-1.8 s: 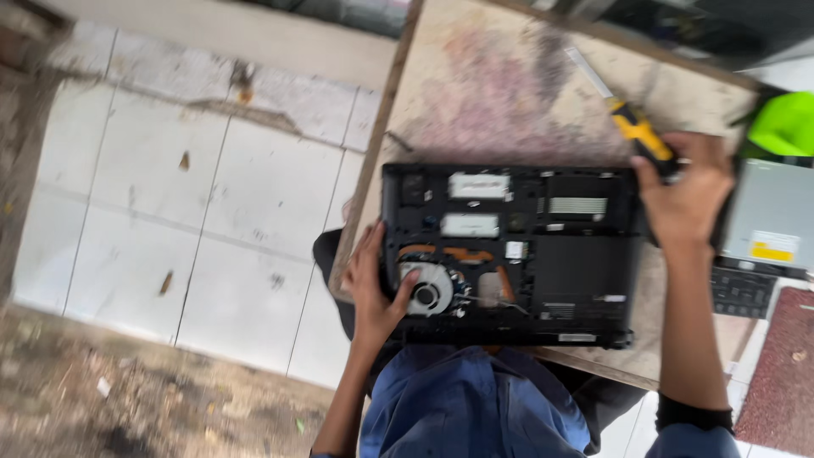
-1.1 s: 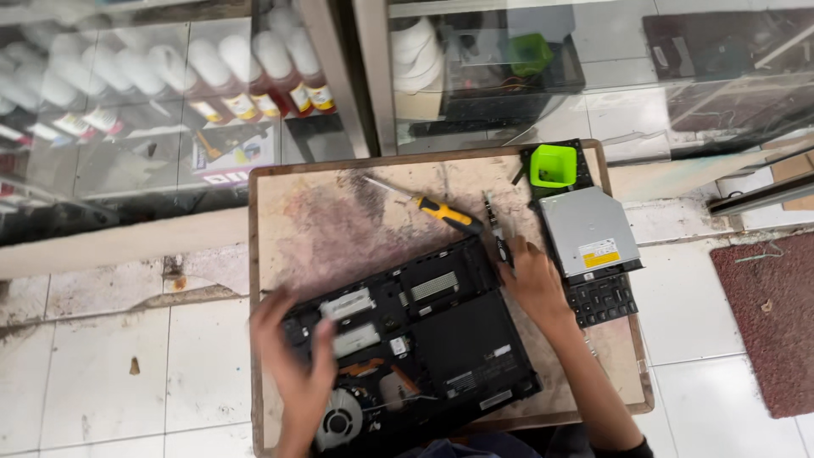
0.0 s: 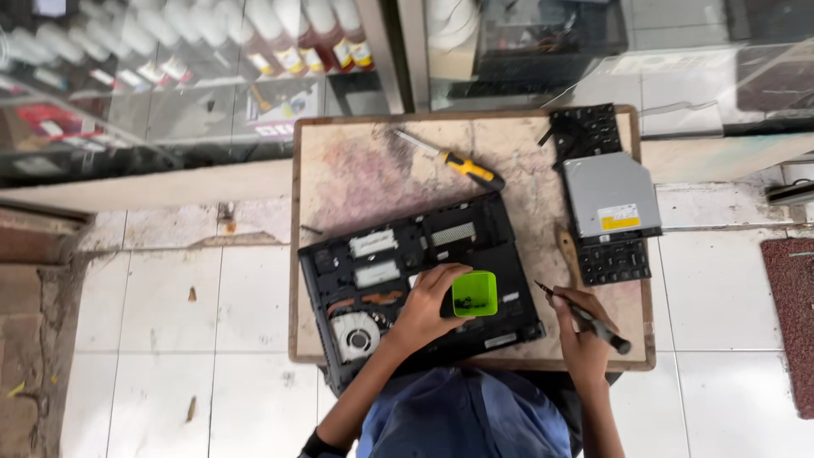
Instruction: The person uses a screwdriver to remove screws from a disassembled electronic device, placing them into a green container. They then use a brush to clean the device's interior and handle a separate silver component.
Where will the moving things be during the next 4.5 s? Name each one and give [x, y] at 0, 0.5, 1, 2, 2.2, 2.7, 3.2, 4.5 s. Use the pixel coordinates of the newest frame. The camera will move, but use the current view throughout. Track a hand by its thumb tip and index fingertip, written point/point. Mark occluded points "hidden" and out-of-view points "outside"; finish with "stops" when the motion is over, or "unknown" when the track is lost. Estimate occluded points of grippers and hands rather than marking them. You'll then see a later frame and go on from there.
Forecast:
gray and black precision screwdriver: [585, 318] [525, 338] [524, 329] [555, 310] [550, 297] [553, 296] [556, 304] [536, 331]
left hand: [471, 316]/[470, 271] [462, 324]/[463, 281] [464, 321]/[462, 279] [479, 330]/[460, 270] [474, 305]/[473, 283] [468, 295]/[476, 294] [470, 305]/[476, 304] [453, 329]/[456, 319]
right hand: [557, 299]/[556, 291] [488, 325]/[485, 314] [486, 315]/[485, 310] [520, 302]/[517, 303] [519, 291]/[514, 291] [524, 289]/[521, 291] [525, 298]/[523, 300] [507, 326]/[506, 324]

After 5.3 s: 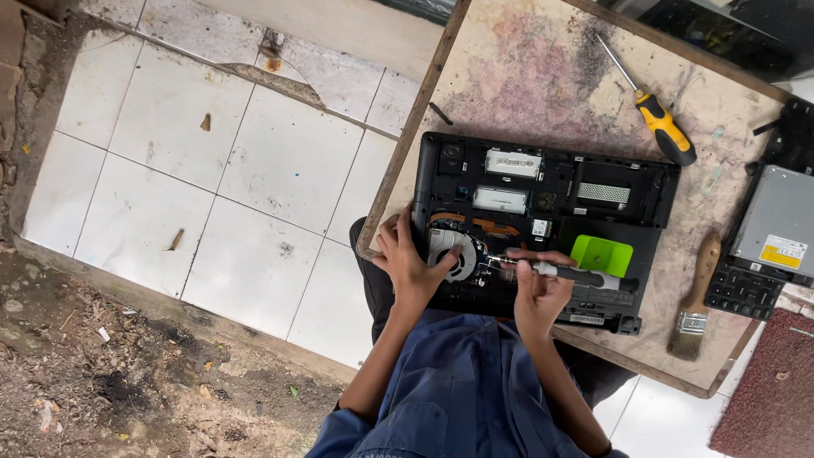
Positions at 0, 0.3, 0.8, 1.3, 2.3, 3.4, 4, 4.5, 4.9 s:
gray and black precision screwdriver: [566, 272] [559, 274] [529, 279] [518, 278] [496, 276] hidden hidden hidden hidden
left hand: [459, 245]/[408, 209] [461, 245]/[408, 209] [460, 248]/[407, 209] [555, 335]/[523, 224] [416, 300]/[434, 265] [465, 260]/[411, 199] stops
right hand: [525, 261]/[538, 258] [507, 256]/[522, 255] [480, 265]/[493, 263] [479, 248]/[499, 257] [479, 283]/[472, 265] [491, 269]/[484, 276] [482, 263]/[482, 249] [489, 258]/[503, 272] [481, 252]/[495, 262]

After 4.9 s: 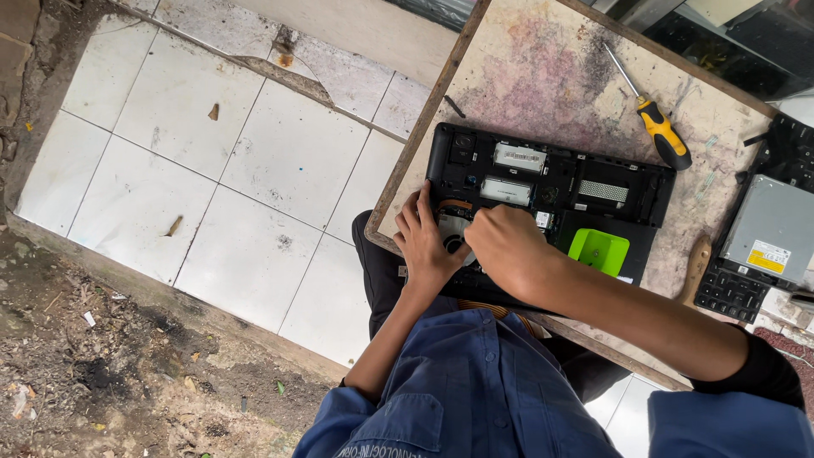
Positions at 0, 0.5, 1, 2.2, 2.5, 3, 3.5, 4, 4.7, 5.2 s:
green plastic container: [598, 252] [598, 252] [598, 252] [598, 252] [598, 252] [598, 252] [598, 252] [593, 265] [632, 280] [572, 278]
gray and black precision screwdriver: hidden hidden hidden hidden hidden hidden [638, 219] [612, 239] [661, 255] [593, 249]
left hand: [467, 244]/[425, 182] [467, 245]/[425, 182] [464, 246]/[424, 180] [461, 245]/[424, 180] [464, 244]/[424, 180] [458, 245]/[425, 183] [460, 219]/[421, 191] [445, 210]/[422, 198] [446, 216]/[423, 204] [518, 319]/[477, 219]
right hand: [488, 237]/[502, 246] [482, 242]/[506, 251] [490, 237]/[496, 247] [480, 244]/[504, 257] [488, 248]/[498, 264] [469, 243]/[483, 253] [615, 245]/[651, 245] [610, 267]/[619, 274] [656, 288]/[665, 303] [594, 286]/[595, 282]

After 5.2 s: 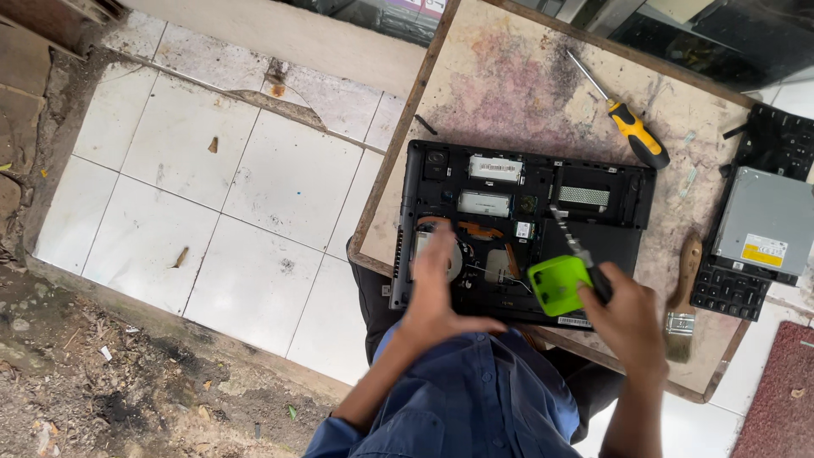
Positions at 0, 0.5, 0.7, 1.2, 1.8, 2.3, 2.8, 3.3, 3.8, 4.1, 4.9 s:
green plastic container: [561, 285] [513, 293] [511, 299] [518, 312] [523, 312] [523, 285] [543, 276] [546, 277] [539, 272] [522, 136] [547, 85]
gray and black precision screwdriver: [580, 253] [621, 304] [653, 362] [667, 399] [603, 369] [644, 358] [665, 343] [670, 333] [674, 333] [698, 340] [670, 350]
left hand: [502, 331]/[451, 233] [517, 320]/[494, 272] [519, 327]/[492, 276] [522, 343]/[497, 283] [528, 340]/[507, 286] [523, 314]/[509, 259] [540, 305]/[529, 249] [543, 305]/[534, 248] [538, 300]/[527, 243] [526, 163]/[506, 110] [577, 273]/[582, 277]
right hand: [583, 291]/[585, 287] [632, 333]/[632, 304] [636, 429]/[657, 351] [702, 447]/[708, 406] [594, 364]/[612, 355] [648, 358]/[671, 348] [672, 336]/[693, 335] [677, 327]/[697, 328] [685, 327]/[703, 327] [720, 344]/[729, 346] [684, 348]/[687, 349]

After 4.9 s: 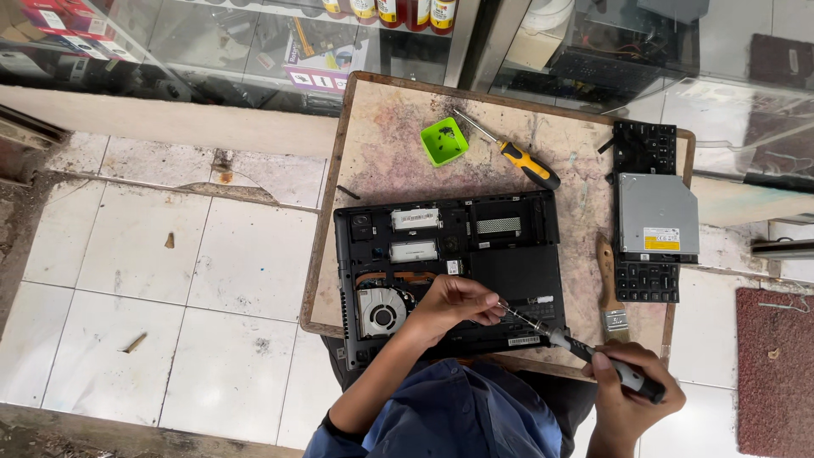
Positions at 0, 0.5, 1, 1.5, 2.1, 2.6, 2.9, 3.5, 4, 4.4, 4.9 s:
gray and black precision screwdriver: [588, 354] [576, 356] [569, 358] [534, 350] [467, 347] [465, 354] [463, 351] [443, 300] [462, 278] [434, 254] [403, 273]
left hand: [495, 301]/[503, 303] [485, 292]/[499, 293] [481, 290]/[495, 294] [467, 291]/[478, 293] [414, 295]/[428, 299] [408, 308]/[423, 310] [411, 313]/[428, 310] [362, 297]/[314, 276] [368, 291]/[339, 270] stops
right hand: [597, 349]/[601, 350] [586, 355]/[591, 353] [577, 358]/[587, 355] [536, 367]/[543, 358] [464, 365]/[479, 345] [472, 370]/[478, 356] [476, 368]/[474, 349] [454, 313]/[445, 290] [451, 288]/[439, 276] [420, 266]/[406, 261] [382, 282]/[378, 274]

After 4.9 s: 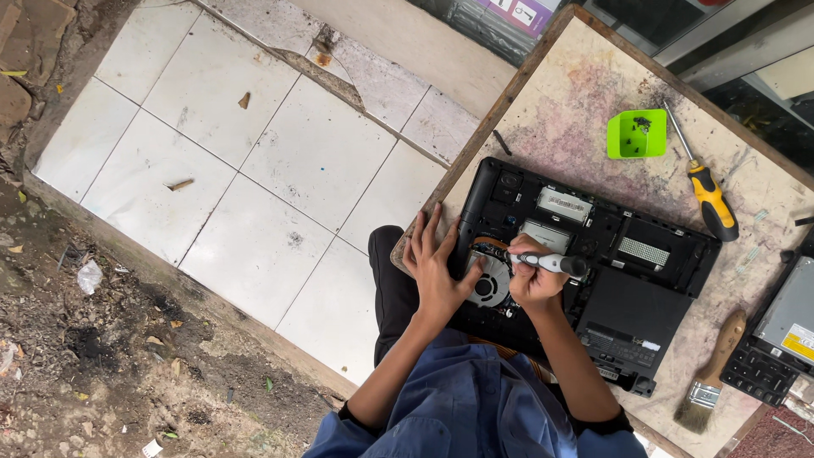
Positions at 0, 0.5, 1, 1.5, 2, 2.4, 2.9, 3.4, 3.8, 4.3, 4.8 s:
gray and black precision screwdriver: [544, 262] [528, 257] [534, 261] [540, 265] [524, 264] hidden hidden hidden [521, 288] [518, 298] [501, 270]
left hand: [487, 260]/[460, 219] [486, 259]/[462, 218] [564, 318]/[573, 246] [520, 277]/[545, 226] [485, 274]/[455, 224] [471, 266]/[459, 214] [468, 275]/[454, 207] [474, 263]/[459, 219] [477, 264]/[457, 236] [483, 263]/[461, 234] [484, 258]/[462, 234]
right hand: [520, 262]/[508, 248] [505, 257]/[496, 244] [506, 266]/[510, 263] [509, 270]/[508, 259] [518, 274]/[524, 258] [500, 282]/[502, 283] [506, 260]/[489, 250] [490, 259]/[504, 278] [523, 310]/[537, 307] [517, 323]/[537, 319] [533, 288]/[522, 310]

